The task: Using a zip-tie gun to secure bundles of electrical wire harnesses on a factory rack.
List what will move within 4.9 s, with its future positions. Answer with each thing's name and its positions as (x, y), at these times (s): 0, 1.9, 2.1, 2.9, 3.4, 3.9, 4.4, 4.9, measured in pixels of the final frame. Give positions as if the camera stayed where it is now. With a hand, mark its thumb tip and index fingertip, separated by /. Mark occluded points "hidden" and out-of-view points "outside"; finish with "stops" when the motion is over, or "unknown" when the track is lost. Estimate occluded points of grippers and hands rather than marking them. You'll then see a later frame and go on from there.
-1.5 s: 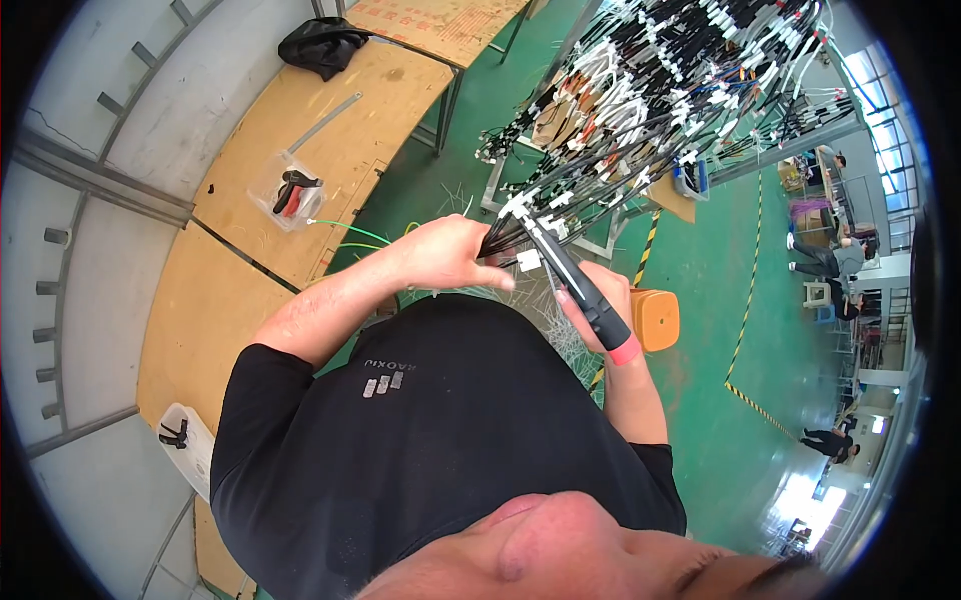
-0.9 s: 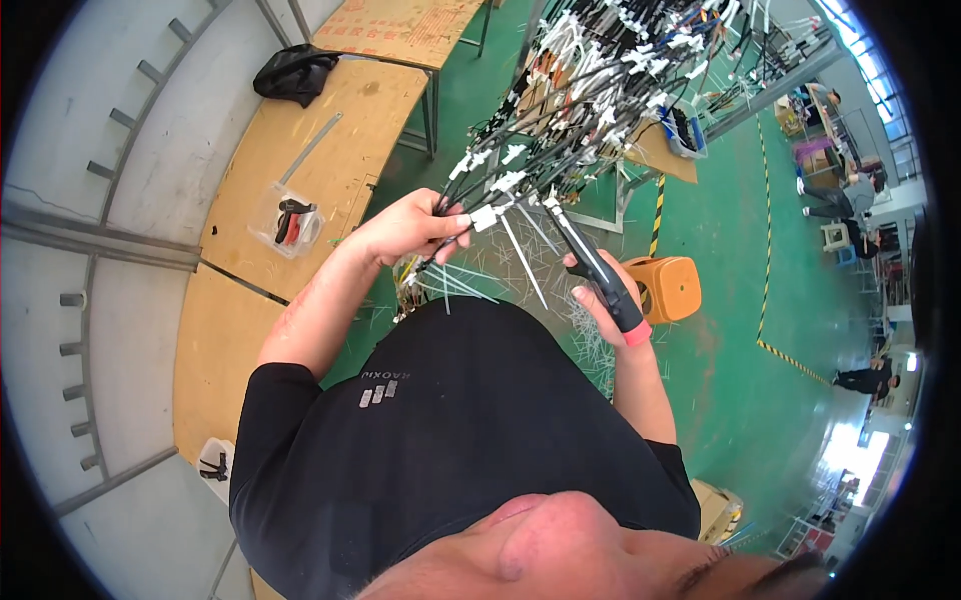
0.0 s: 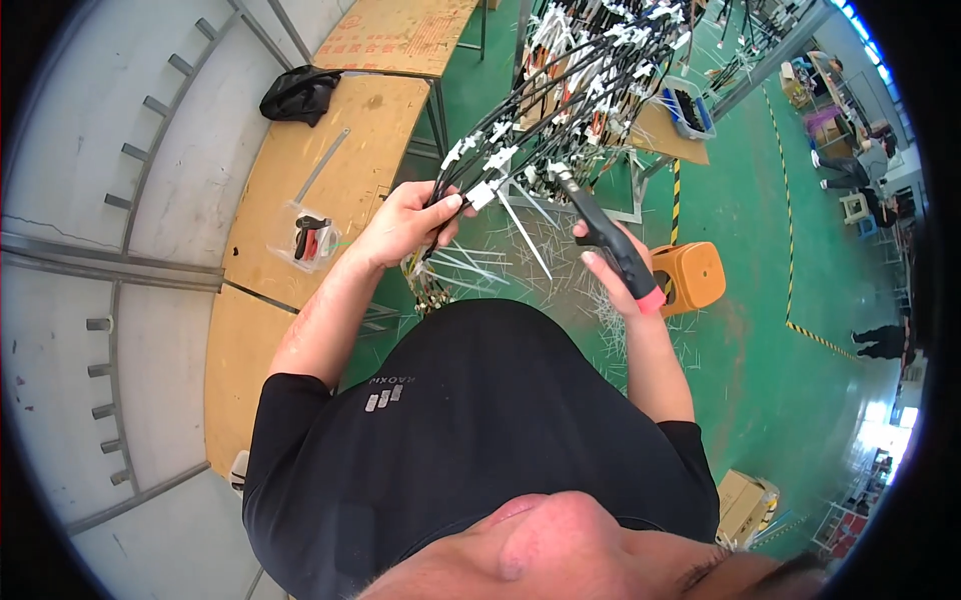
black zip-tie gun with red end cap: (616, 247) (556, 263) (620, 249) (608, 267) (600, 272) (608, 272) (597, 278) (593, 288)
bundle of black wire harnesses with yellow and green leads: (443, 195) (479, 193) (477, 197) (474, 206) (483, 203) (491, 210) stops
left hand: (458, 198)/(470, 215) (510, 231)/(480, 212) (493, 213)/(490, 213) (495, 226)/(483, 231) (508, 213)/(484, 225) (515, 221)/(485, 228) (516, 226)/(488, 229) (511, 232)/(494, 227)
right hand: (585, 256)/(583, 228) (569, 260)/(562, 234) (590, 269)/(587, 240) (586, 288)/(580, 257) (581, 293)/(574, 268) (588, 295)/(584, 268) (579, 292)/(578, 255) (573, 293)/(580, 282)

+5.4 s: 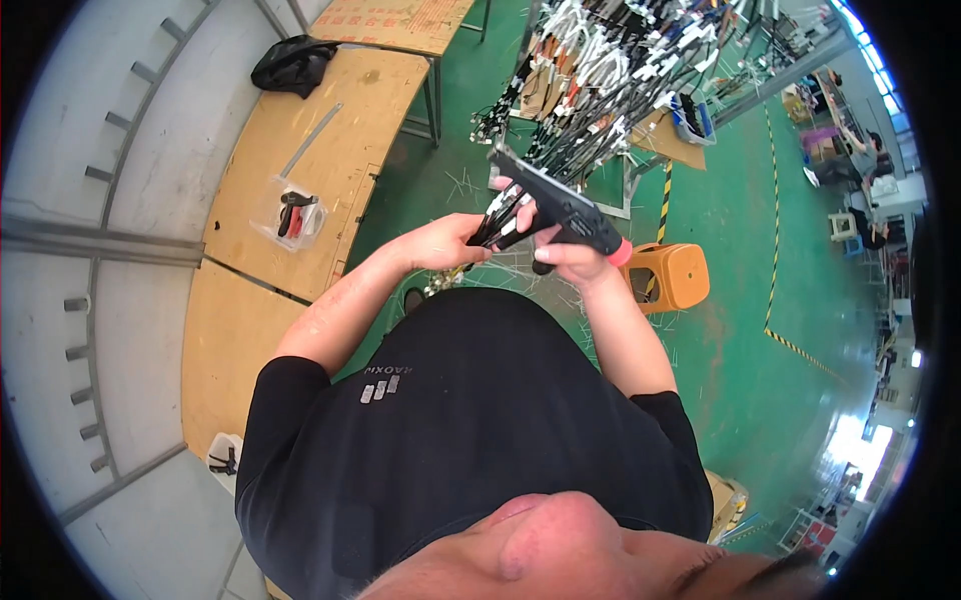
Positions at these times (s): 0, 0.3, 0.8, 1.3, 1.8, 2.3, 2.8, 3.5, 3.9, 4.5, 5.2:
black zip-tie gun with red end cap: (568, 208) (548, 164) (555, 153) (620, 196) (533, 231) (572, 232) (567, 256) (534, 243) (529, 242) (563, 239) (564, 245)
bundle of black wire harnesses with yellow and green leads: (490, 229) (461, 211) (435, 196) (428, 164) (439, 138) (437, 143) (445, 160) (449, 144) (452, 140) (442, 141) (434, 146)
left hand: (484, 254)/(492, 239) (395, 251)/(402, 241) (431, 230)/(434, 228) (418, 219)/(408, 225) (450, 191)/(433, 194) (421, 172)/(432, 181) (439, 188)/(441, 206) (446, 168)/(447, 187) (455, 169)/(455, 188) (443, 174)/(445, 183) (437, 183)/(432, 187)
right hand: (544, 256)/(523, 207) (512, 210)/(500, 178) (507, 205)/(498, 149) (586, 209)/(573, 176) (556, 225)/(552, 194) (543, 247)/(548, 215) (545, 273)/(538, 245) (513, 257)/(511, 224) (501, 255)/(506, 233) (538, 249)/(545, 211) (541, 261)/(538, 237)

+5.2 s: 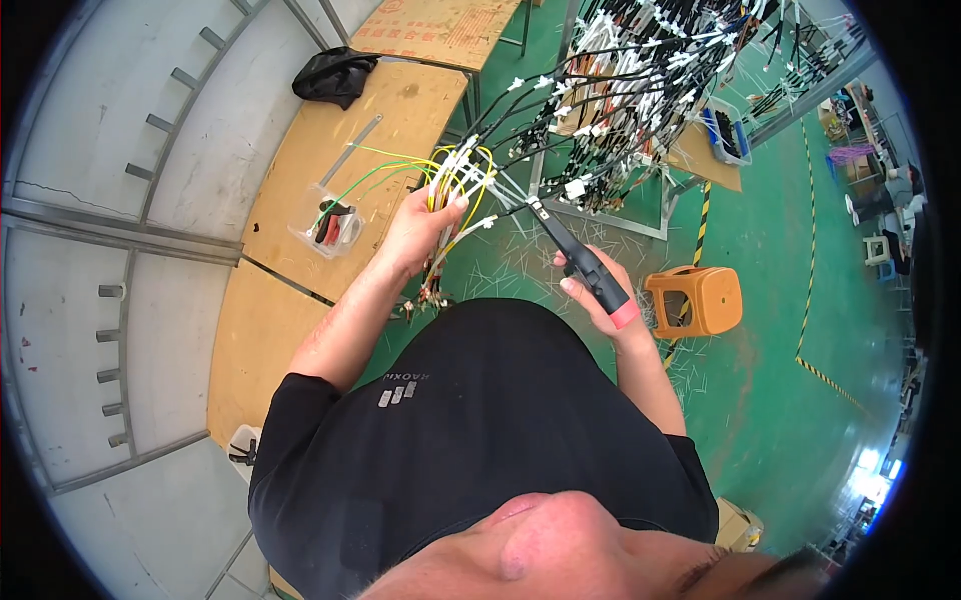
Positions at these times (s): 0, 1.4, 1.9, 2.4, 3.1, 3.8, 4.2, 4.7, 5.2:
black zip-tie gun with red end cap: (587, 267) (570, 264) (570, 271) (576, 277) (563, 262) (555, 261) (558, 257) (549, 267) (544, 275)
bundle of black wire harnesses with yellow and green leads: (463, 165) (471, 175) (477, 184) (469, 185) (473, 192) (470, 194) (473, 194) (479, 195) (481, 205)
left hand: (465, 202)/(461, 205) (476, 204)/(472, 212) (487, 219)/(481, 225) (474, 208)/(477, 216) (465, 203)/(475, 221) (463, 203)/(477, 219) (462, 200)/(475, 211) (472, 213)/(476, 214) (472, 222)/(480, 210)
right hand: (564, 282)/(562, 258) (546, 282)/(542, 250) (545, 291)/(542, 266) (577, 268)/(577, 243) (542, 278)/(540, 243) (533, 280)/(531, 244) (537, 285)/(530, 256) (527, 288)/(527, 252) (526, 290)/(527, 261)

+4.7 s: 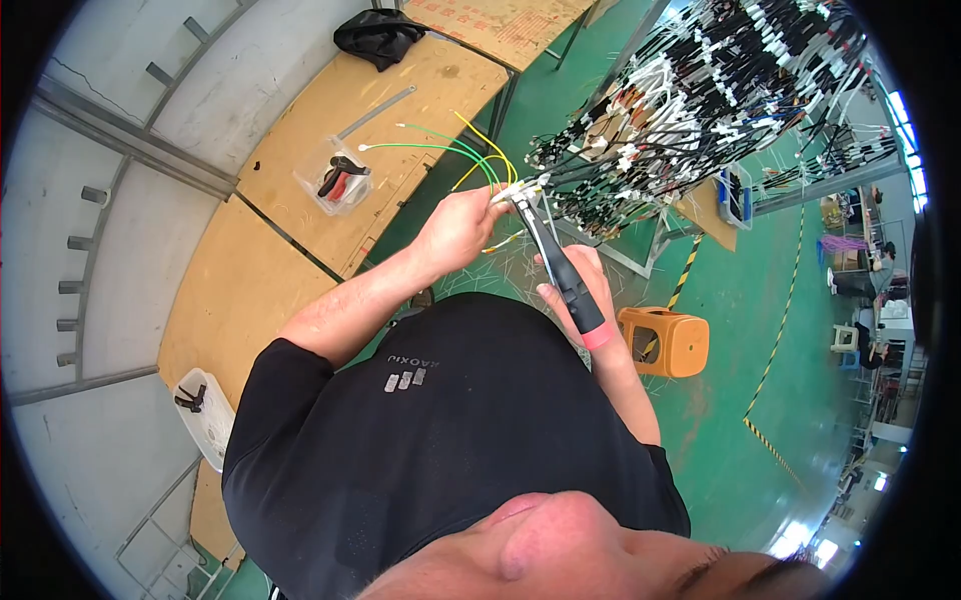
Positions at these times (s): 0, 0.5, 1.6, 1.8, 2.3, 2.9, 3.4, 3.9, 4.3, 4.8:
black zip-tie gun with red end cap: (566, 276) (560, 282) (578, 283) (575, 284) (571, 285) (596, 278) (568, 274) (560, 286) (610, 283) (583, 288)
bundle of black wire harnesses with yellow and green leads: (518, 190) (517, 201) (514, 182) (514, 185) (519, 192) (508, 174) (506, 176) (512, 184) (502, 184) (506, 194)
left hand: (509, 206)/(508, 208) (506, 215)/(513, 205) (500, 181)/(508, 207) (509, 195)/(508, 213) (511, 205)/(506, 218) (499, 181)/(501, 204) (500, 180)/(502, 205) (506, 195)/(505, 215) (494, 192)/(490, 192) (494, 198)/(496, 197)
right hand: (541, 291)/(549, 256) (538, 292)/(547, 265) (552, 289)/(555, 257) (551, 290)/(555, 258) (544, 293)/(553, 269) (561, 282)/(566, 254) (540, 280)/(544, 246) (552, 290)/(557, 269) (585, 283)/(597, 259) (560, 290)/(575, 259)

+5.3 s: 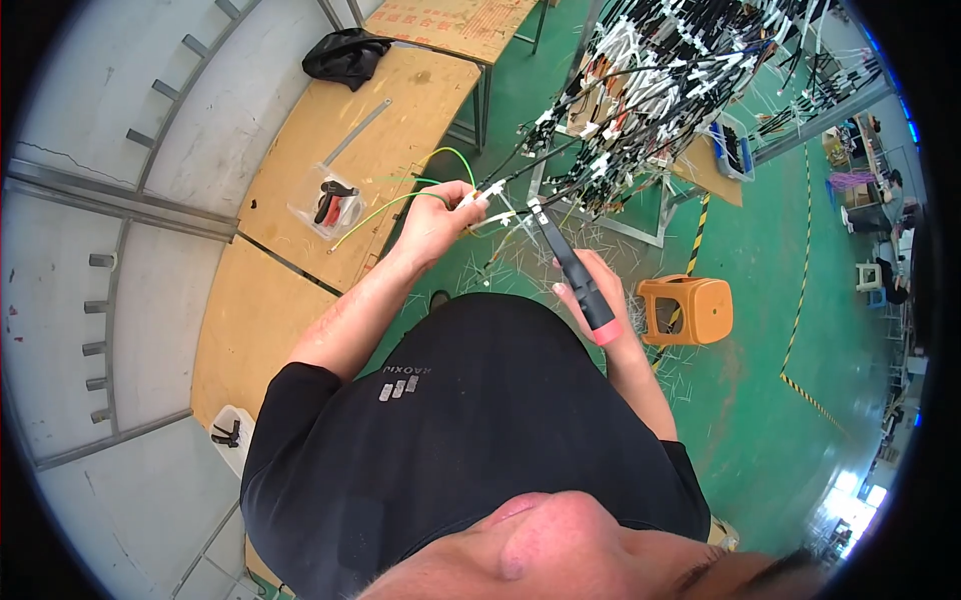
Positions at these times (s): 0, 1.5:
left hand: (487, 205)/(483, 208) (490, 191)/(505, 197)

